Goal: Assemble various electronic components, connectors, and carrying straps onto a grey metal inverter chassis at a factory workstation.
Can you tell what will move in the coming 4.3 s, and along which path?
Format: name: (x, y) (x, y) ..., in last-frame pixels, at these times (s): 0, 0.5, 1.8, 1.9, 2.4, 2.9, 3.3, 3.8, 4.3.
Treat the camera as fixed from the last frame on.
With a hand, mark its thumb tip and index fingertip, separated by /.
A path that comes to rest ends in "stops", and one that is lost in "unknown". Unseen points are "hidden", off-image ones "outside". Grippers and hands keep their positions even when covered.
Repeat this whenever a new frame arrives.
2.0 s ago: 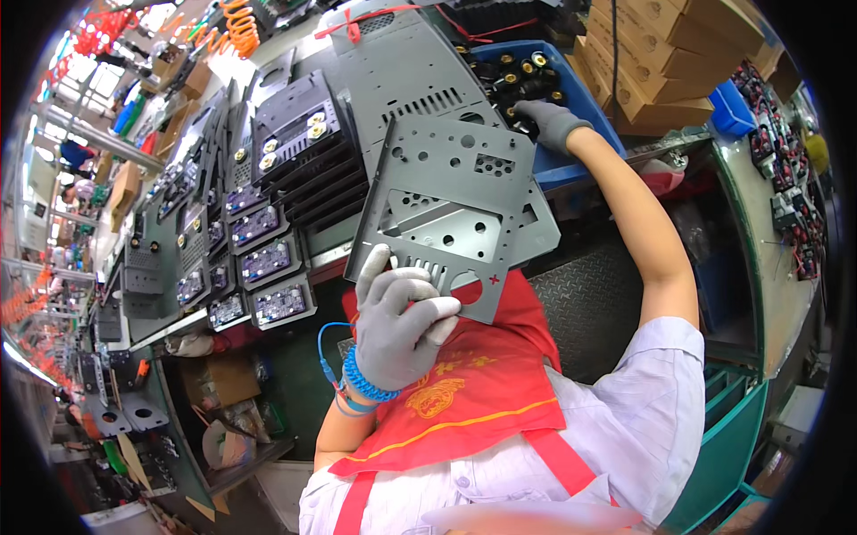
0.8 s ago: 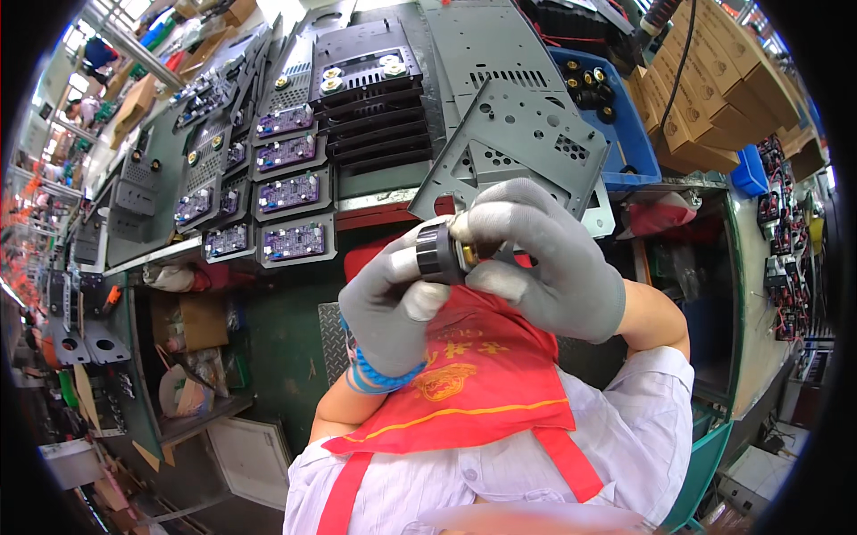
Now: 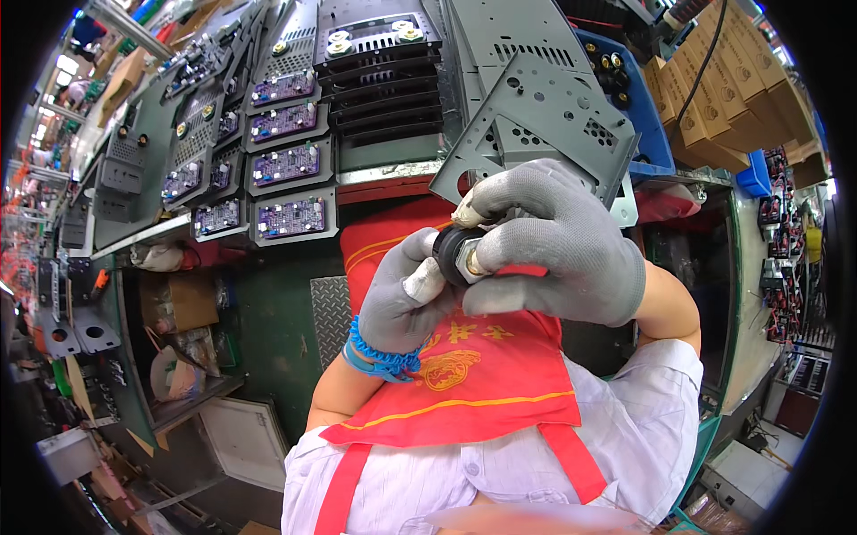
grey perforated metal end plate: (538, 136) (538, 136) (540, 178) (540, 177) (548, 185) (546, 188) (546, 180) (556, 172) (559, 181)
black terminal with brass stud: (453, 254) (443, 245) (478, 212) (478, 209) (487, 207) (496, 206) (485, 196) (483, 190) (484, 189)
silver hex nut with black washer: (469, 258) (524, 214) (483, 207) (483, 204) (490, 206) (495, 209) (485, 199) (483, 193) (483, 192)
black terminal with brass stud: hidden hidden hidden hidden hidden hidden hidden (585, 73) (642, 71)
left hand: (421, 270)/(460, 239) (407, 252)/(450, 248) (428, 204)/(481, 204) (430, 203)/(480, 201) (433, 202)/(482, 201) (441, 207)/(486, 197) (433, 196)/(471, 195) (454, 204)/(474, 211) (461, 206)/(459, 189)
right hand: (489, 309)/(493, 262) (518, 248)/(537, 220) (517, 231)/(492, 202) (518, 224)/(492, 197) (507, 238)/(514, 208) (516, 212)/(533, 196) (635, 49)/(619, 49) (590, 82)/(588, 59) (633, 97)/(640, 68)

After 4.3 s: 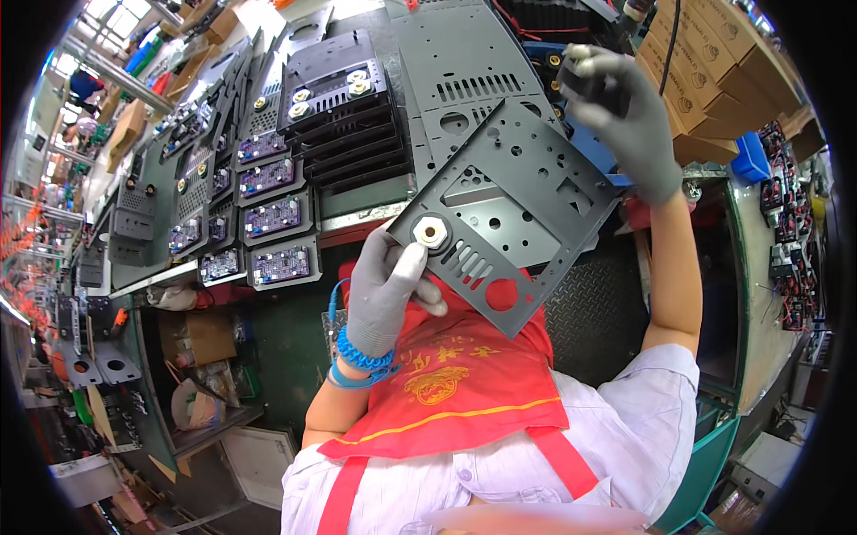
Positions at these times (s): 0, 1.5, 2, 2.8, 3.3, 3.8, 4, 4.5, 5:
grey perforated metal end plate: (506, 214) (465, 158) (465, 158) (467, 228) (466, 224) (464, 229) (474, 228) stops
black terminal with brass stud: (430, 233) (417, 181) (417, 181) (403, 236) (401, 227) (406, 227) (412, 221) stops
silver hex nut with black washer: (430, 235) (417, 184) (417, 184) (403, 240) (401, 230) (406, 230) (413, 224) stops
black terminal with brass stud: (587, 80) (413, 314) (416, 303) (479, 309) (478, 297) (486, 301) stops
silver hex nut with black washer: hidden hidden (424, 301) (498, 214) (474, 297) (480, 302) stops
left hand: (411, 251)/(415, 232) (397, 302)/(435, 286) (386, 301)/(446, 284) (441, 308)/(477, 288) (445, 306)/(481, 288) (452, 304)/(488, 286) (450, 303)/(485, 282) (454, 304)/(489, 289) (462, 310)/(495, 294)
right hand: (581, 110)/(584, 77) (459, 332)/(438, 334) (438, 334)/(433, 304) (511, 241)/(511, 220) (511, 319)/(491, 293) (508, 322)/(499, 302) (505, 319)/(492, 302) (505, 328)/(497, 304) (503, 320)/(478, 292)

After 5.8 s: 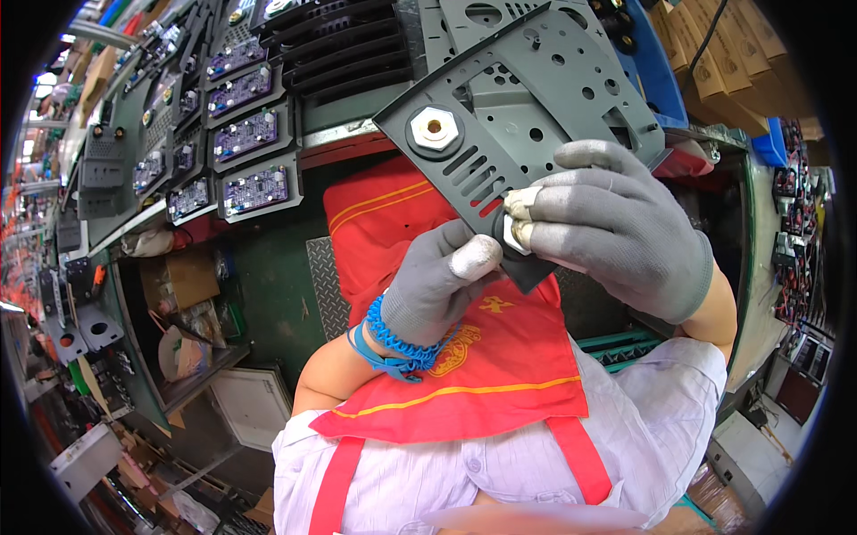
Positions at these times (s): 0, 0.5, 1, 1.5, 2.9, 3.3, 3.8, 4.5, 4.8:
grey perforated metal end plate: (520, 134) (520, 133) (519, 135) (519, 136) (519, 141) (478, 115) outside outside outside
black terminal with brass stud: (434, 127) (435, 125) (436, 120) (439, 122) (441, 126) (380, 125) (317, 31) outside outside
silver hex nut with black washer: (434, 131) (435, 129) (437, 124) (439, 126) (441, 130) (381, 129) (318, 34) outside outside
black terminal with brass stud: (521, 234) (525, 234) (524, 232) (522, 234) (525, 239) (418, 111) outside outside outside
silver hex nut with black washer: (517, 234) (520, 234) (520, 232) (517, 234) (523, 237) (489, 227) outside outside outside
left hand: (485, 238)/(519, 225) (485, 238)/(517, 229) (486, 237)/(514, 229) (487, 239)/(516, 238) (485, 235)/(517, 228) (475, 250)/(488, 212) (349, 71)/(310, 39) (329, 200)/(336, 182) (344, 205)/(352, 190)
right hand: (555, 264)/(536, 238) (552, 268)/(544, 237) (541, 289)/(540, 239) (543, 275)/(536, 232) (566, 327)/(600, 257) (529, 263)/(508, 247) outside outside outside

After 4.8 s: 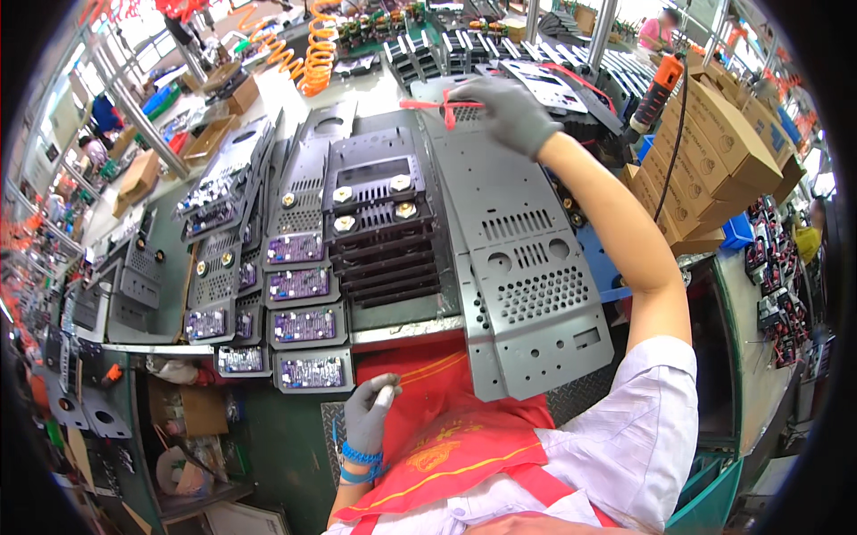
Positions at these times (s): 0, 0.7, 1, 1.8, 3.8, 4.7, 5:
red plastic strap: (446, 107) (446, 107) (506, 85) (559, 55) (597, 208) (524, 100) (372, 217)
grey perforated metal end plate: (546, 86) (549, 84) (548, 76) hidden (688, 170) (682, 104) (545, 158)
grey perforated metal end plate: hidden hidden hidden hidden hidden (713, 132) (583, 191)
left hand: (388, 392)/(393, 379) (384, 406)/(382, 398) (395, 402)/(391, 392) (562, 385)/(573, 315) (532, 368)/(550, 324) (297, 70)/(297, 63) (44, 196)/(40, 187)
right hand: (481, 110)/(458, 97) (539, 96)/(527, 86) (584, 93)/(571, 70) (655, 9)/outside unknown

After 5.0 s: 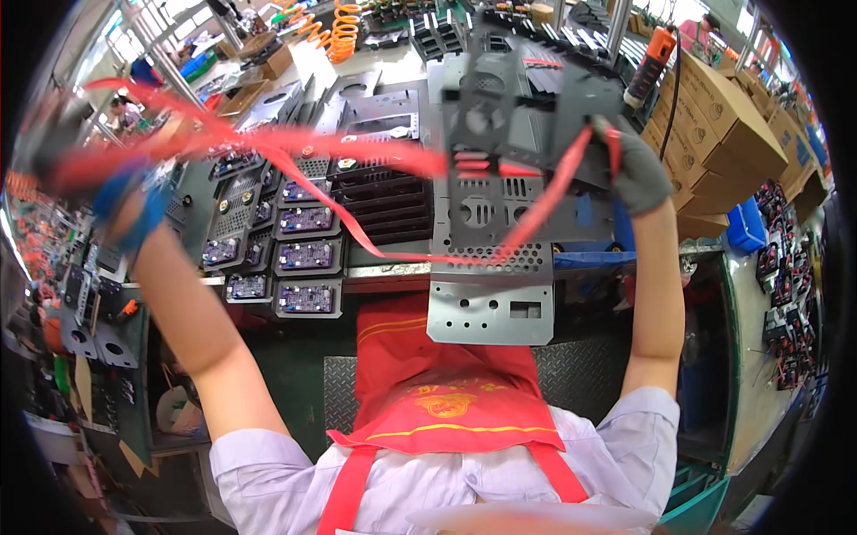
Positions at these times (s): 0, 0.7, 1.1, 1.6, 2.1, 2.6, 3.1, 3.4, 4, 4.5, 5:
red plastic strap: (362, 150) (434, 305) (408, 288) (343, 350) (358, 460) hidden outside outside hidden hidden hidden
grey perforated metal end plate: (516, 107) (494, 174) (494, 174) (494, 174) (494, 174) (494, 174) (494, 174) (494, 174) (494, 174) (494, 174) (486, 259)
grey perforated metal end plate: (556, 140) (517, 205) (517, 205) (517, 205) (517, 205) (517, 205) (517, 205) (517, 205) (517, 205) (517, 205) (511, 280)
left hand: (101, 119)/(96, 115) (194, 445)/(216, 445) (175, 431)/(189, 453) (159, 476)/(156, 454) (369, 469)/(327, 447) outside outside outside (292, 465)/(288, 456) (477, 286)/(474, 249) (500, 365)/(497, 340)
right hand: (606, 125)/(591, 113) (619, 149)/(603, 138) (644, 228)/(633, 211) (630, 225)/(632, 211) (360, 473)/(321, 469) (349, 462)/(333, 461) (372, 457)/(359, 456) (374, 452)/(359, 450) (382, 435)/(370, 424) (606, 363)/(585, 342) (555, 204)/(567, 189)

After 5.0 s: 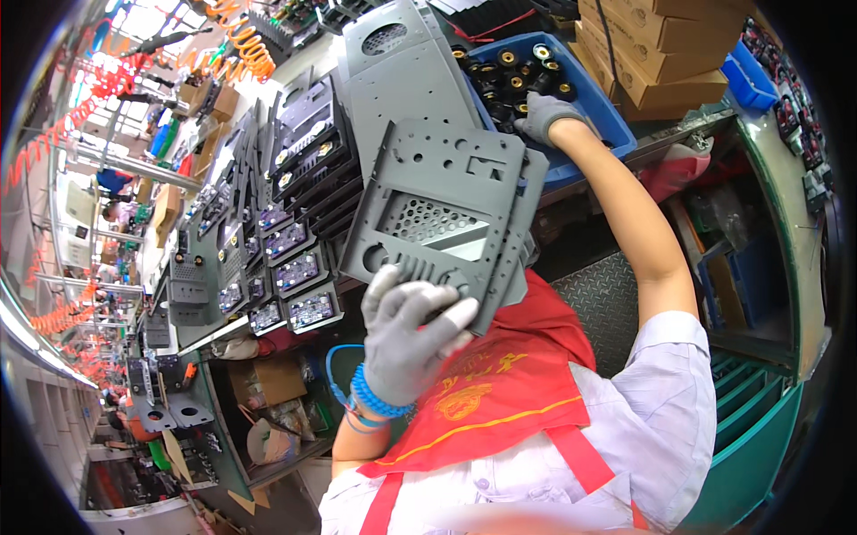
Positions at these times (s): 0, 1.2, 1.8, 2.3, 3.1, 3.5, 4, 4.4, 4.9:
grey perforated metal end plate: (435, 221) (434, 219) (434, 219) (434, 219) (434, 219) (445, 253) (442, 270) (431, 272) (438, 256)
grey perforated metal end plate: (469, 234) (414, 236) stops
black terminal with brass stud: (520, 112) (410, 359) (409, 380) (394, 380) (403, 346) (417, 323) (421, 342) (416, 339) (411, 340)
silver hex nut with black washer: hidden (426, 355) (410, 372) (399, 384) (397, 342) (416, 296) (421, 309) (389, 318) (402, 336)
left hand: (476, 335)/(465, 308) (422, 389)/(420, 349) (415, 383)/(434, 371) (371, 382)/(418, 368) (366, 353)/(420, 337) (384, 334)/(420, 318) (379, 340)/(430, 326) (367, 346)/(423, 327) (370, 333)/(416, 313)
right hand: (522, 122)/(531, 101) (438, 381)/(396, 348) (424, 473)/(415, 471) (421, 411)/(402, 387) (405, 357)/(391, 348) (437, 311)/(425, 295) (445, 329)/(432, 308) (414, 345)/(396, 321) (435, 345)/(408, 330)

